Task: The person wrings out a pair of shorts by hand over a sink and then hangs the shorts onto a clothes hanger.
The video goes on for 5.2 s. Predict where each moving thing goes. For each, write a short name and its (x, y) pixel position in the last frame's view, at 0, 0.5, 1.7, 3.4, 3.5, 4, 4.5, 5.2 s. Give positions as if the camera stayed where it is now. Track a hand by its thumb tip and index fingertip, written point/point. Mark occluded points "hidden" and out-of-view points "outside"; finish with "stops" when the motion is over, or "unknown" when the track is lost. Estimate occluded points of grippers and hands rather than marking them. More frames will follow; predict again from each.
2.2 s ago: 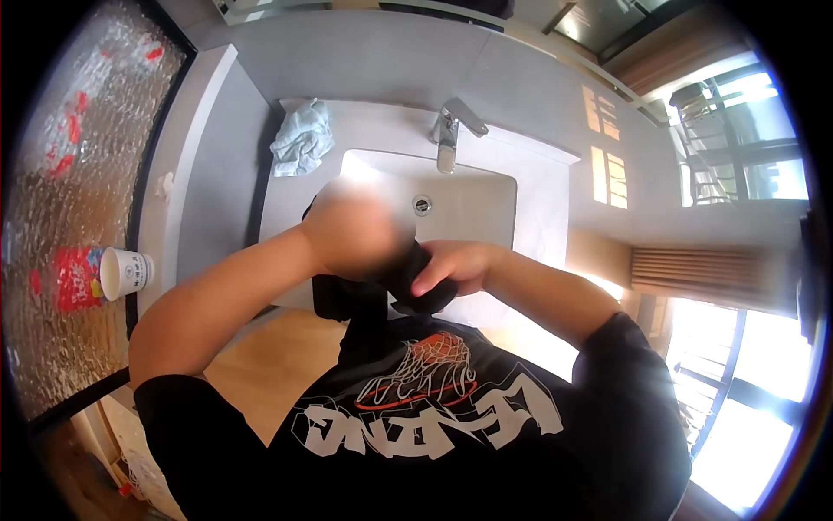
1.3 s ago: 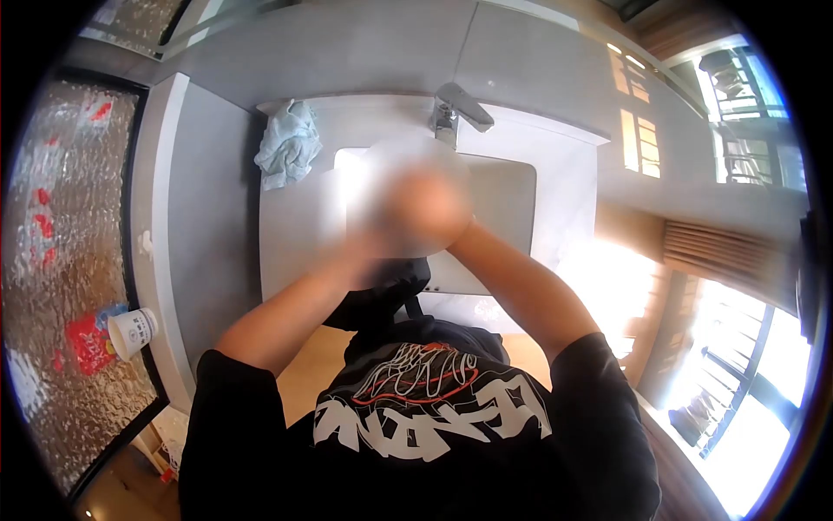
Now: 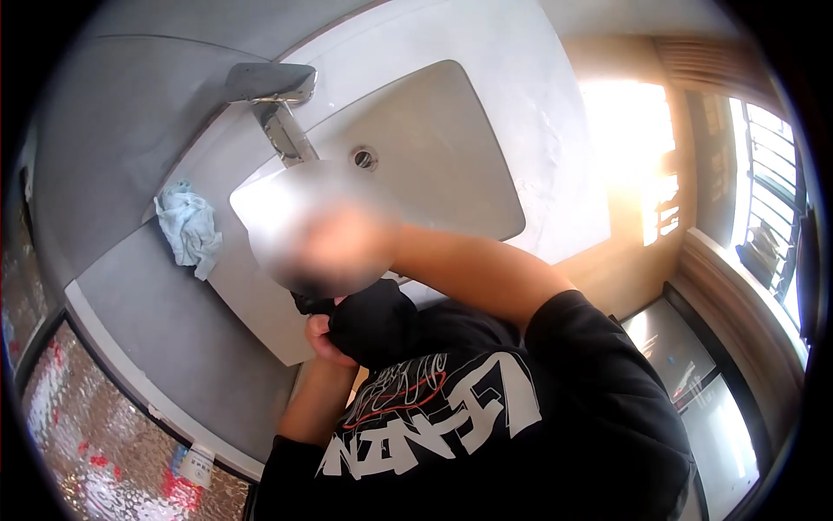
black shorts: (362, 317) (346, 298) (350, 321) hidden hidden (760, 284) stops
left hand: (328, 322)/(338, 293) (330, 320)/(346, 301) (339, 341)/(353, 322) unknown
right hand: (313, 271)/(304, 260) (321, 260)/(306, 238) (316, 262)/(308, 253) unknown

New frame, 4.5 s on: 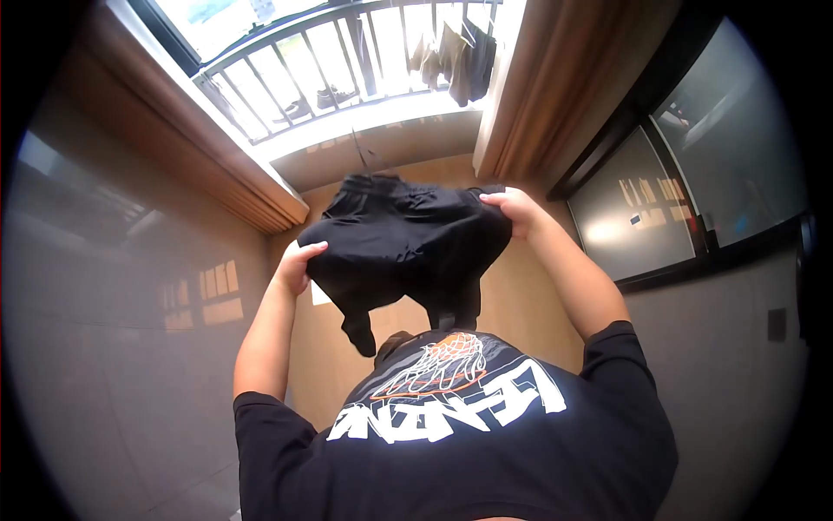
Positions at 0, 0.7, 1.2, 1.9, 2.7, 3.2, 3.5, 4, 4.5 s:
black shorts: (406, 247) (419, 214) (403, 221) (397, 166) (331, 127) (340, 106) (416, 116) (467, 68) (475, 96)
left hand: (318, 242)/(328, 233) (326, 212)/(331, 201) (347, 211)/(355, 199) (297, 200)/(304, 184) (200, 97)/(191, 98) (244, 164)/(234, 106) (382, 209)/(375, 180) (407, 158)/(408, 145) (420, 219)/(416, 181)
right hand: (485, 195)/(476, 199) (513, 180)/(505, 177) (463, 187)/(457, 186) (507, 145)/(500, 142) (505, 68)/(503, 15) outside outside unknown

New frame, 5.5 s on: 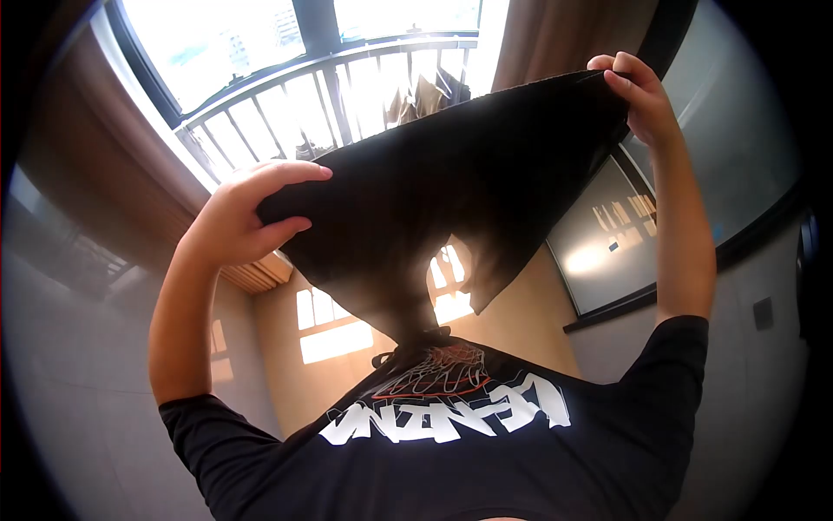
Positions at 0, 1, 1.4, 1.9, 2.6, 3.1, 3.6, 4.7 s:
black shorts: (442, 189) (208, 289) (122, 324) (113, 376) outside outside outside outside
left hand: (306, 216)/(325, 170) (164, 373)/(160, 358) (105, 395)/(96, 400) (128, 489)/(129, 486) unknown
right hand: (608, 74)/(621, 86) (274, 73)/(274, 76) (153, 130)/(150, 133) (60, 268)/(65, 269) unknown

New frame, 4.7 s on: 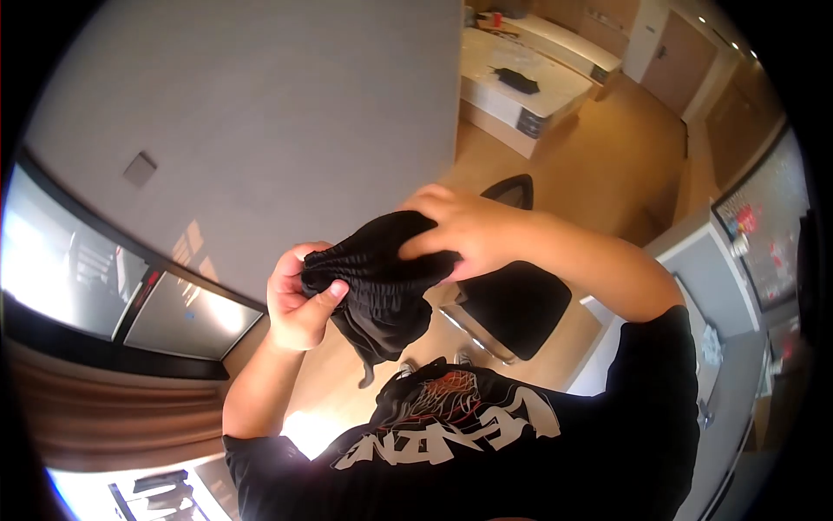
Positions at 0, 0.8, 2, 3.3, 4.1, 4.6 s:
black shorts: (380, 280) (251, 198) (165, 492) outside outside outside
left hand: (341, 284)/(330, 251) (294, 340)/(288, 291) (153, 520)/(148, 501) unknown
right hand: (442, 279)/(419, 253) (398, 183)/(368, 167) (111, 423)/(130, 440) outside outside outside

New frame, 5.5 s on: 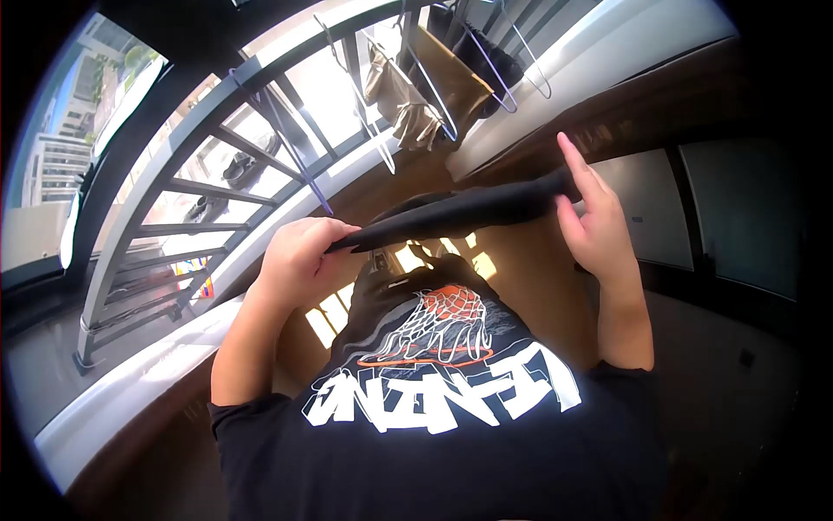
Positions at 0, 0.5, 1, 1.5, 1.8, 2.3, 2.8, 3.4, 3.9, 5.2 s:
black shorts: (456, 215) (401, 238) (527, 270) (565, 291) (565, 292) (489, 295) (424, 305) (453, 323) (565, 427) outside
purple clothes hanger: (286, 143) (286, 143) (286, 143) (286, 143) (286, 143) (286, 143) (286, 143) (270, 133) (240, 220) outside
left hand: (347, 248)/(349, 236) (366, 269)/(369, 260) (489, 305)/(508, 296) (573, 308)/(600, 298) (537, 307)/(562, 295) (388, 314)/(401, 303) (344, 320)/(344, 296) (310, 190)/(317, 193) (272, 313)/(279, 310) outside
right hand: (563, 199)/(554, 154) (509, 243)/(505, 232) (565, 282)/(583, 247) (537, 310)/(565, 268) (607, 275)/(591, 263) (548, 298)/(564, 271) (514, 303)/(538, 288) (523, 331)/(545, 320) (607, 399)/(623, 411) outside

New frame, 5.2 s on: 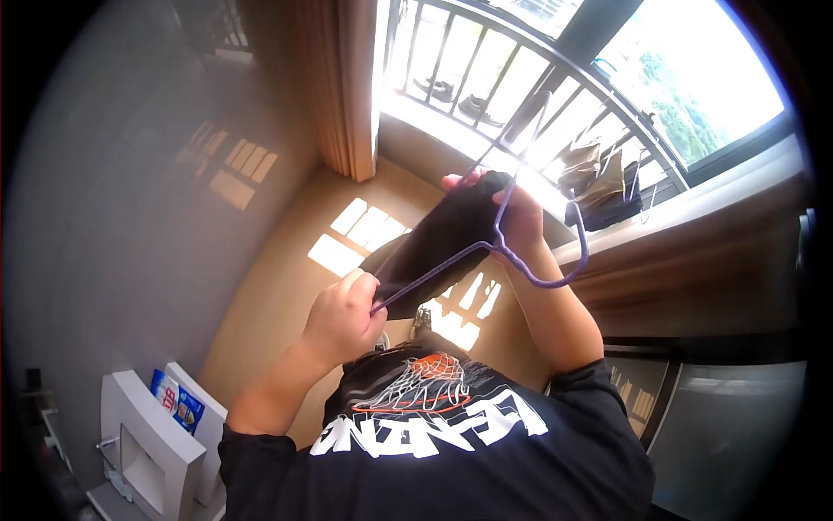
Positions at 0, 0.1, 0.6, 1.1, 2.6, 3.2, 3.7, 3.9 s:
black shorts: (436, 247) (412, 276) (409, 285) (479, 154) (435, 278) (435, 260) (432, 235) (439, 239)
purple clothes hanger: (482, 228) (468, 275) (464, 271) (467, 262) (494, 256) (451, 231) (456, 191) (462, 195)
left hand: (379, 310)/(373, 296) (364, 333)/(357, 317) (387, 292)/(381, 277) (427, 71)/(432, 70) (387, 258)/(384, 254) (423, 290)/(416, 280) (421, 244)/(419, 233) (452, 235)/(437, 235)
right hand: (499, 181)/(475, 174) (472, 184)/(446, 197) (442, 217)/(436, 219) (445, 233)/(439, 237) (459, 194)/(461, 207) (419, 176)/(418, 188) (485, 201)/(471, 185) (448, 143)/(455, 166)

